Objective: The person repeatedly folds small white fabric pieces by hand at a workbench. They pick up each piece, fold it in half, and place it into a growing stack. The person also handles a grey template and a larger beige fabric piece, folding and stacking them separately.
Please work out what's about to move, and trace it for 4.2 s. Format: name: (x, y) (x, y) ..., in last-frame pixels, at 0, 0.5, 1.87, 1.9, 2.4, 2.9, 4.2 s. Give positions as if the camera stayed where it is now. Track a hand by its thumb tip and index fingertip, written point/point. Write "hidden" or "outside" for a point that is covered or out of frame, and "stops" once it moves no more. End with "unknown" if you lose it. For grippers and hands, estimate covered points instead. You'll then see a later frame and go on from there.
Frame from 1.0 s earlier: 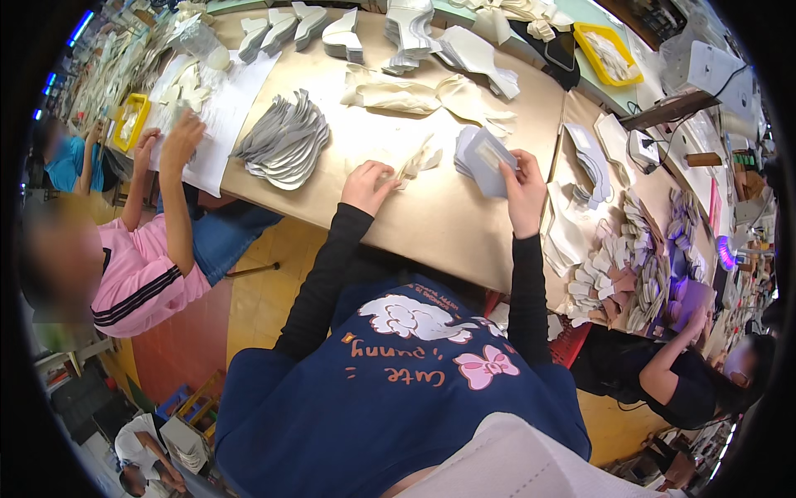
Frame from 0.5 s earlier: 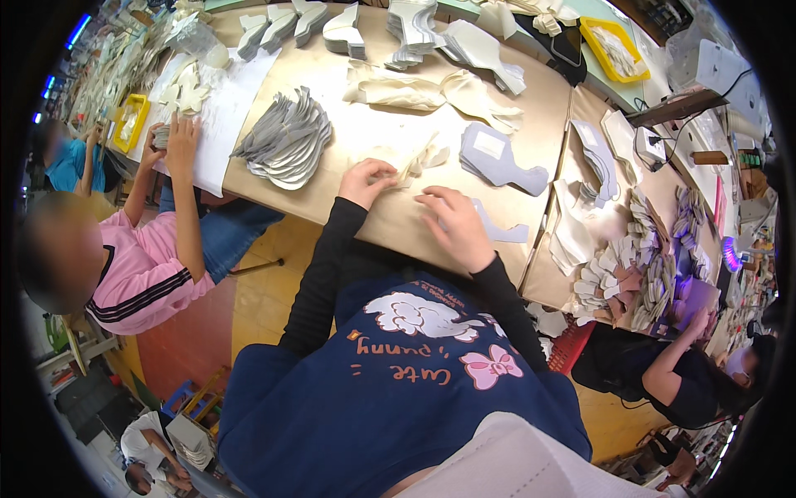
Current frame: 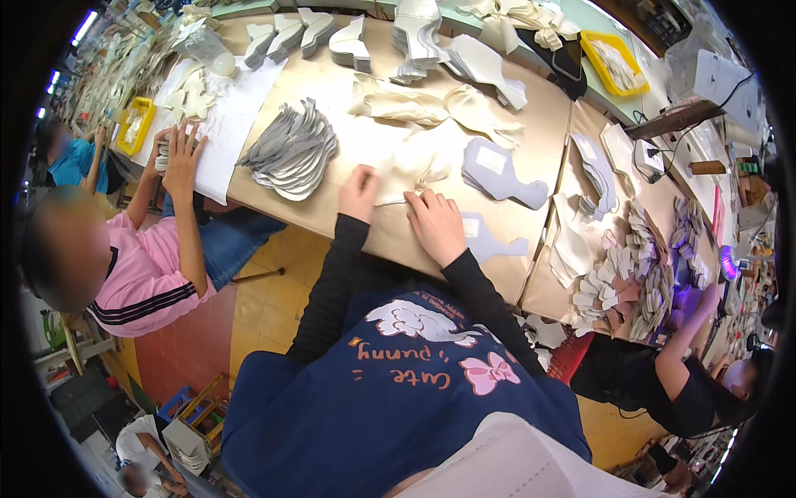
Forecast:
white shaped fabric piece: (396, 184) (464, 250) (470, 256) (470, 256) (463, 247) stops
left hand: (370, 178)/(370, 176) (441, 266)/(443, 258) (438, 251)/(451, 225) (438, 250)/(451, 224) (438, 239)/(443, 201) (437, 239)/(442, 224) (437, 240)/(446, 219)
right hand: (414, 215)/(410, 194) (482, 219)/(445, 217) (471, 248)/(467, 232) (470, 247)/(466, 230) (462, 238)/(461, 222) (461, 238)/(460, 223) (488, 257)/(486, 249)

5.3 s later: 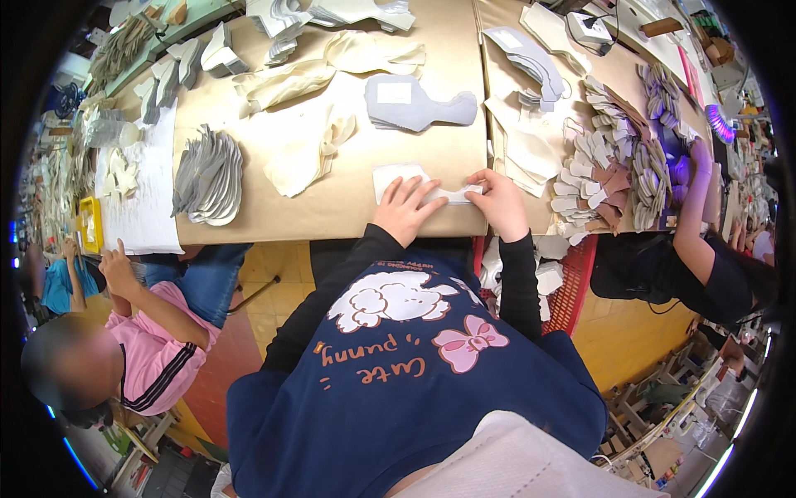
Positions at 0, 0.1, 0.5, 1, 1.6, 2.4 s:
white shaped fabric piece: (415, 187) (416, 186) (415, 188) (412, 187) (391, 187) (387, 187)
left hand: (421, 211)/(446, 198) (425, 211)/(451, 199) (437, 206)/(470, 191) (458, 199)/(465, 181) (441, 197)/(449, 182) (446, 188)/(439, 186)
right hand: (470, 196)/(472, 182) (469, 197)/(473, 181) (488, 210)/(494, 185) (483, 214)/(487, 200) (466, 211)/(466, 195) (455, 225)/(455, 199)

